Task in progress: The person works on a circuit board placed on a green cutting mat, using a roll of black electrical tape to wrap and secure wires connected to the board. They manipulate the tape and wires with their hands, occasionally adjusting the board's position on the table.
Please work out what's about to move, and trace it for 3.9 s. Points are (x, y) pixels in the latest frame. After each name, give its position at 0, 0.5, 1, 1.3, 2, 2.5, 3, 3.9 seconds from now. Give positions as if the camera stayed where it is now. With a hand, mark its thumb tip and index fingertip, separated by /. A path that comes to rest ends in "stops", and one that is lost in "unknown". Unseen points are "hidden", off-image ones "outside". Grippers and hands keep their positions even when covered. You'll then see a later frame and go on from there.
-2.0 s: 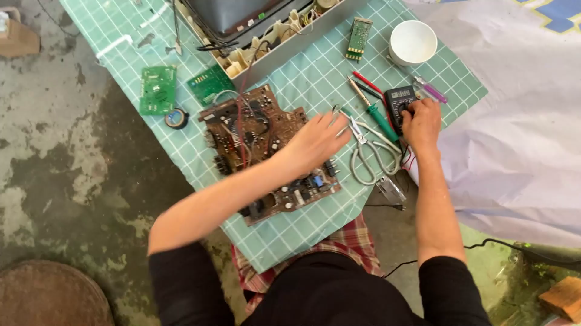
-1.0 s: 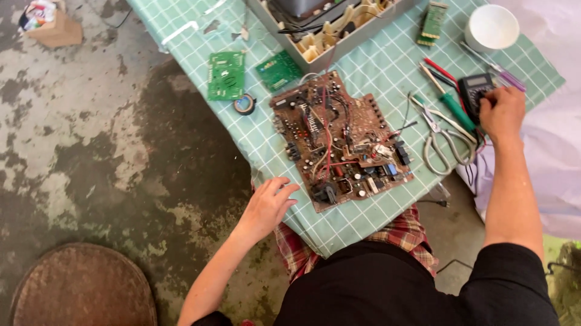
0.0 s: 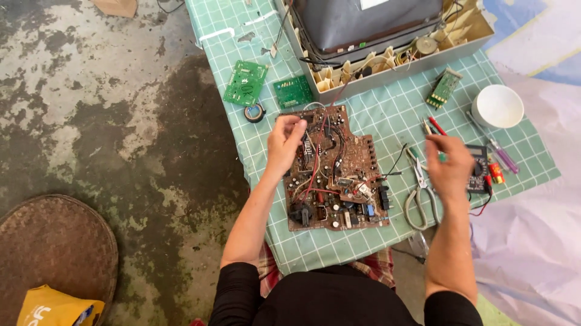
roll of black electrical tape: (254, 112) (254, 112) (254, 112) (253, 107) (291, 186) (310, 206) (318, 208) (323, 202)
left hand: (304, 122)/(301, 120) (319, 124)/(319, 121) (266, 118)/(265, 112) (264, 112)/(263, 107) (282, 181)/(287, 168) (300, 211)/(302, 193) (318, 221)/(310, 194) (312, 204)/(316, 199)
right hand: (428, 142)/(427, 137) (323, 118)/(317, 101) (328, 111)/(320, 100) (332, 129)/(326, 112) (304, 191)/(301, 169) (313, 205)/(308, 193) (324, 204)/(311, 190) (336, 206)/(323, 208)

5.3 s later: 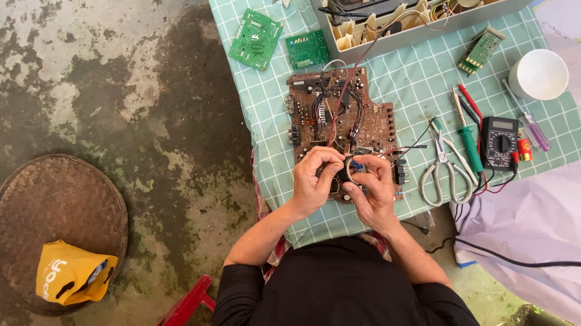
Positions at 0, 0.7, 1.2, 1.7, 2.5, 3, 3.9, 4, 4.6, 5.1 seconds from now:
roll of black electrical tape: (355, 169) (349, 175) (351, 176) (360, 175) (367, 96) (370, 94) (349, 80) (348, 78) (346, 78) (357, 88)
left hand: (340, 160)/(340, 165) (337, 163)/(337, 159) (338, 171)/(342, 169) (346, 177)/(355, 174) (329, 95)/(328, 82) (362, 104)/(358, 85) (355, 103)/(356, 98) (354, 100)/(356, 95) (350, 93)/(341, 86) (348, 87)/(347, 78)
right hand: (349, 183)/(351, 180) (347, 190)/(350, 186) (349, 190)/(351, 186) (360, 180)/(354, 168) (352, 89)/(349, 89) (375, 80)/(365, 97) (349, 72)/(351, 48) (349, 75)/(341, 55) (350, 71)/(338, 57) (349, 102)/(342, 72)

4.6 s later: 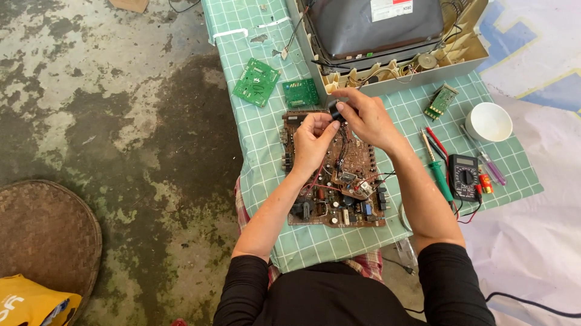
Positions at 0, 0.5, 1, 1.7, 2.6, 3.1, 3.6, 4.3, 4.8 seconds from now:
roll of black electrical tape: (337, 110) (345, 120) (352, 122) (394, 136) (394, 149) (347, 127) (359, 135) (352, 138) (370, 157)
left hand: (339, 125)/(332, 119) (338, 119)/(337, 112) (325, 116)/(329, 109) (304, 113)/(311, 121) (332, 140)/(312, 124) (325, 149)/(317, 124) (288, 129)/(294, 126) (326, 153)/(326, 128) (244, 105)/(249, 100)
right hand: (340, 105)/(331, 94) (339, 132)/(334, 107) (352, 127)/(352, 93) (395, 140)/(412, 115) (394, 148)/(391, 132) (329, 131)/(337, 113) (345, 142)/(347, 141) (338, 145)/(343, 139) (358, 137)/(359, 140)

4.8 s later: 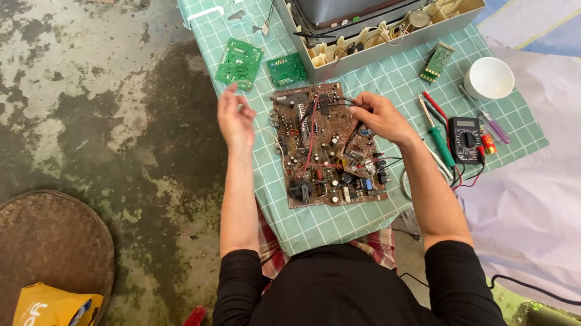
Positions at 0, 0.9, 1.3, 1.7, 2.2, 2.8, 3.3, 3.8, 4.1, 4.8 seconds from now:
roll of black electrical tape: (366, 130) hidden hidden hidden hidden (333, 155) hidden hidden hidden hidden
small brown circuit board with black wires: (360, 165) (370, 158) (369, 146) (370, 142) (364, 143) hidden hidden hidden hidden (356, 119)
long red cable: (316, 104) (316, 104) (316, 104) (314, 107) (315, 106) (326, 112) (358, 102) (364, 96) (366, 91) (370, 93)
left hand: (227, 90)/(232, 84) (238, 139)/(211, 132) (322, 167)/(294, 148) (320, 170)/(287, 142) (312, 169)/(282, 142) (327, 177)/(323, 154) (308, 109)/(297, 91) (334, 90)/(337, 82) (328, 120)/(333, 78) (320, 106)/(324, 98)
right hand: (351, 111)/(353, 114) (356, 110)/(355, 110) (349, 93)/(348, 91) (344, 91)/(344, 88) (346, 101)/(346, 95) (315, 147)/(313, 136) (323, 152)/(331, 136) (333, 155)/(333, 147) (335, 147)/(330, 131) (341, 147)/(345, 144)

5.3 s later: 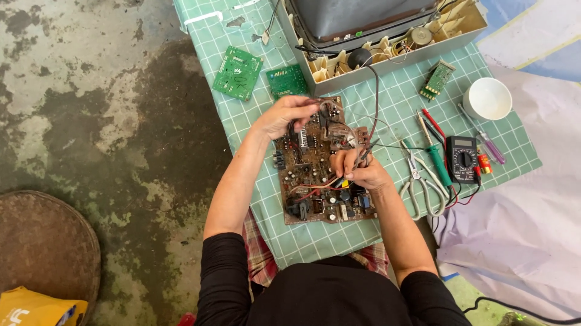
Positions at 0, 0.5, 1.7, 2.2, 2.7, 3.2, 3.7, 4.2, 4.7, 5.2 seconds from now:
roll of black electrical tape: hidden hidden (360, 197) (369, 255) (354, 259) (356, 258) (386, 236) (400, 203) (405, 176) (406, 174)
large brown circuit board: (323, 162) (323, 162) (323, 162) (323, 162) (329, 161) (327, 163) (353, 159) (340, 162) (338, 158) (336, 159)
small brown circuit board with black wires: (343, 139) (318, 119) (240, 117) (241, 124) stops
long red cable: (376, 119) (376, 120) (370, 137) stops
left hand: (317, 106)/(317, 109) (298, 122)/(304, 114) (260, 129)/(257, 109) (286, 114)/(275, 100) (285, 109)/(284, 107) (281, 111)/(280, 108) (284, 129)/(281, 123) (275, 168)/(269, 162) (282, 188)/(275, 180) (286, 192)/(274, 182)
right hand: (344, 178)/(347, 174) (345, 176)/(345, 172) (354, 174)/(349, 149) (358, 227)/(348, 223) (356, 236)/(346, 225) (358, 229)/(351, 222) (400, 210)/(396, 211) (402, 172)/(397, 178) (398, 150)/(395, 152) (397, 146)/(398, 149)

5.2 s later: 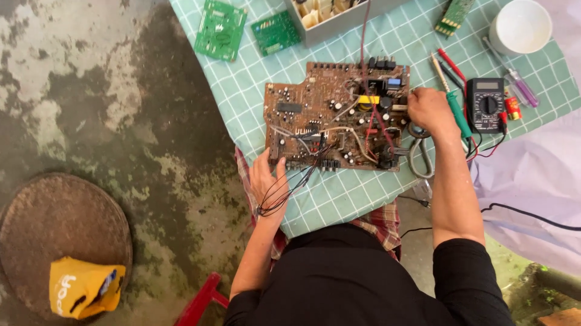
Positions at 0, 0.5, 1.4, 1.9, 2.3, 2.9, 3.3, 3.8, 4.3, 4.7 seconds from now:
roll of black electrical tape: (418, 129) (425, 152) (352, 193) (364, 196) (359, 202) (345, 206) (337, 209) (342, 172) (339, 172) (338, 168)
small brown circuit board with black wires: (224, 88) (224, 88) (224, 88) (320, 174) (328, 176) (298, 208) stops
left hand: (282, 159)/(269, 148) (293, 203)/(262, 186) (346, 257)/(348, 241) (339, 179)/(331, 172) (333, 186)/(335, 160) (347, 214)/(357, 205) (348, 189)/(335, 177) (327, 160)/(332, 157) (330, 161)/(332, 158) (326, 159)/(327, 157)
right hand: (408, 96)/(411, 100) (425, 116)/(424, 115) (339, 180)/(334, 165) (360, 182)/(354, 169) (348, 180)/(348, 183) (318, 201)/(318, 192) (334, 194)/(335, 194) (354, 168)/(357, 160) (336, 163)/(340, 153) (339, 160)/(343, 152)

